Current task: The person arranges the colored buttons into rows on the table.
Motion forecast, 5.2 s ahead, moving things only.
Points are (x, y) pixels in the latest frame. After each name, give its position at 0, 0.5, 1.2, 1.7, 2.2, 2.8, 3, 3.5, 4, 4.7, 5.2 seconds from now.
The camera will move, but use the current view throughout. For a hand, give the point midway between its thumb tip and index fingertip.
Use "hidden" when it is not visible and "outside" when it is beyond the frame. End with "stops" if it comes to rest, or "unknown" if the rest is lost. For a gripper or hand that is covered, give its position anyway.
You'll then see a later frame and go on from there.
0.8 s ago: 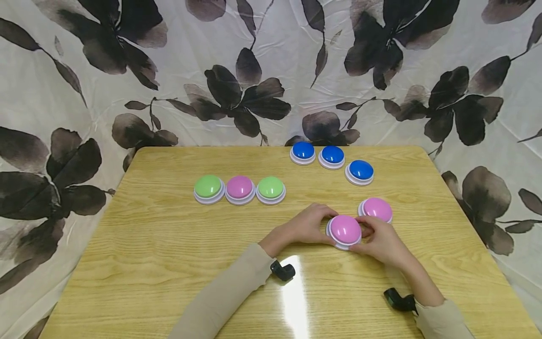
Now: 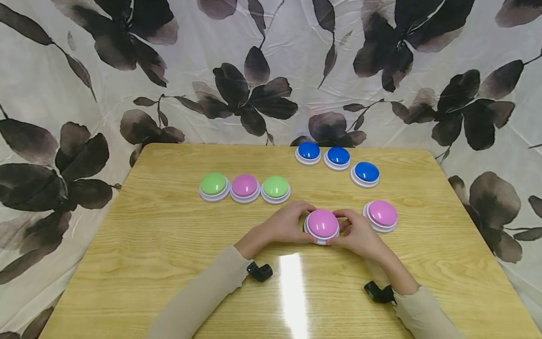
pink button with white base: (322, 225) (302, 224) (265, 214) (238, 198) (214, 187) (194, 180) (189, 178) (182, 179) (178, 181) (181, 184) (182, 186)
left hand: (308, 225) (289, 223) (255, 213) (228, 198) (203, 187) (184, 180) (179, 179) (173, 180) (169, 181) (171, 184) (172, 186)
right hand: (319, 227) (299, 225) (261, 214) (237, 197) (214, 186) (195, 178) (190, 178) (183, 178) (178, 179) (182, 182) (183, 183)

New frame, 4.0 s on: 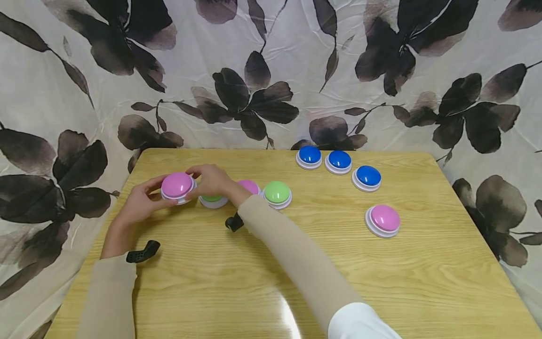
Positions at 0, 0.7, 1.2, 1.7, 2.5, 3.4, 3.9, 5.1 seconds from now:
left hand: (169, 187) (171, 190) (171, 192) (172, 193) (173, 195) (173, 195) (169, 191) (255, 189)
right hand: (178, 185) (182, 187) (183, 189) (183, 190) (183, 189) (183, 181) (206, 163) (322, 157)

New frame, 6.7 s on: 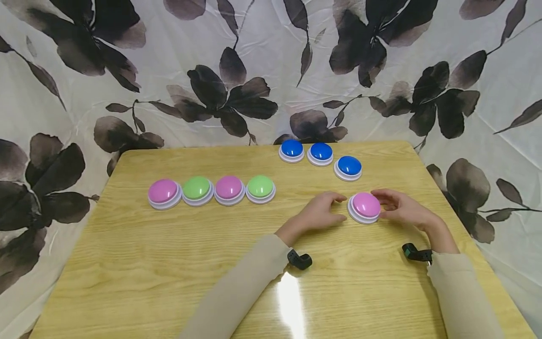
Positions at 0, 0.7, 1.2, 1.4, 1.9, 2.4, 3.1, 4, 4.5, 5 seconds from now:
pink button with white base: (365, 206) (363, 208) (350, 208) (337, 209) (310, 213) (286, 214) (266, 216) stops
left hand: (337, 207) (346, 208) (333, 209) (321, 211) (294, 214) (271, 215) (253, 217) stops
right hand: (363, 203) (359, 207) (345, 208) (333, 210) (306, 214) (283, 215) (263, 216) (259, 219) stops

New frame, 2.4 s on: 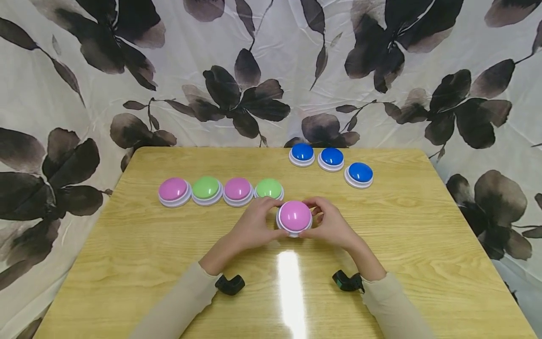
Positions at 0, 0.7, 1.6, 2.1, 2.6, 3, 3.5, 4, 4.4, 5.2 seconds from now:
pink button with white base: (295, 218) (274, 219) stops
left hand: (279, 218) (261, 219) (257, 221) (258, 219) (257, 220) (258, 220) (258, 220) (259, 220) (259, 219) (266, 192)
right hand: (291, 218) (272, 219) (267, 221) (267, 220) (268, 220) (267, 220) (268, 220) (267, 219) (268, 218) (321, 180)

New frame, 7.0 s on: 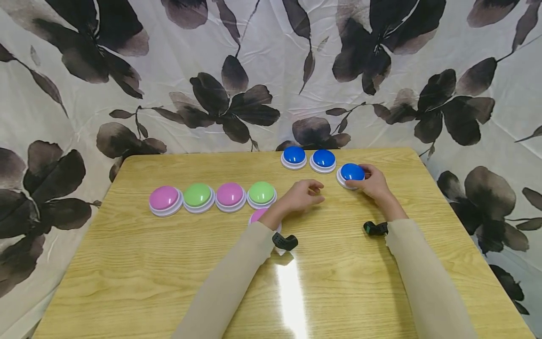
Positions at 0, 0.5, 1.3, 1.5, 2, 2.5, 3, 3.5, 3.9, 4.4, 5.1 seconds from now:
blue button with white base: (351, 174) (349, 177) (334, 185) (332, 185) (328, 185) (317, 194) (290, 206) (260, 214) (240, 221) (225, 224) (226, 225)
left hand: (315, 192) (315, 191) (316, 184) (315, 185) (316, 184) (304, 192) (279, 205) (249, 212) (231, 218) (215, 222) (216, 224)
right hand: (344, 173) (342, 175) (325, 183) (323, 182) (320, 181) (313, 191) (289, 205) (258, 212) (239, 218) (222, 223) (221, 224)

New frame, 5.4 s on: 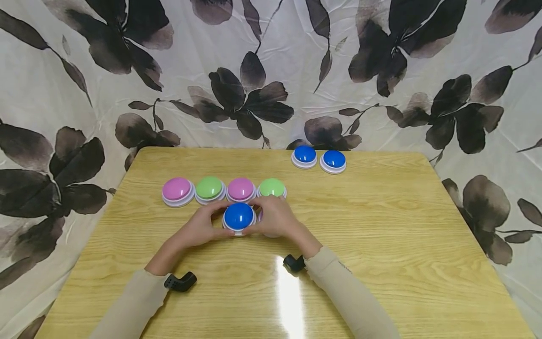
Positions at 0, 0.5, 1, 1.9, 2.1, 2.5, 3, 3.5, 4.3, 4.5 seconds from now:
left hand: (230, 218) (230, 219) (230, 220) (230, 219) (231, 220) (231, 218) (229, 218) (227, 209) (267, 194) (273, 191)
right hand: (235, 218) (236, 220) (237, 220) (238, 219) (238, 219) (239, 217) (247, 207) (278, 175) (324, 152) (327, 151)

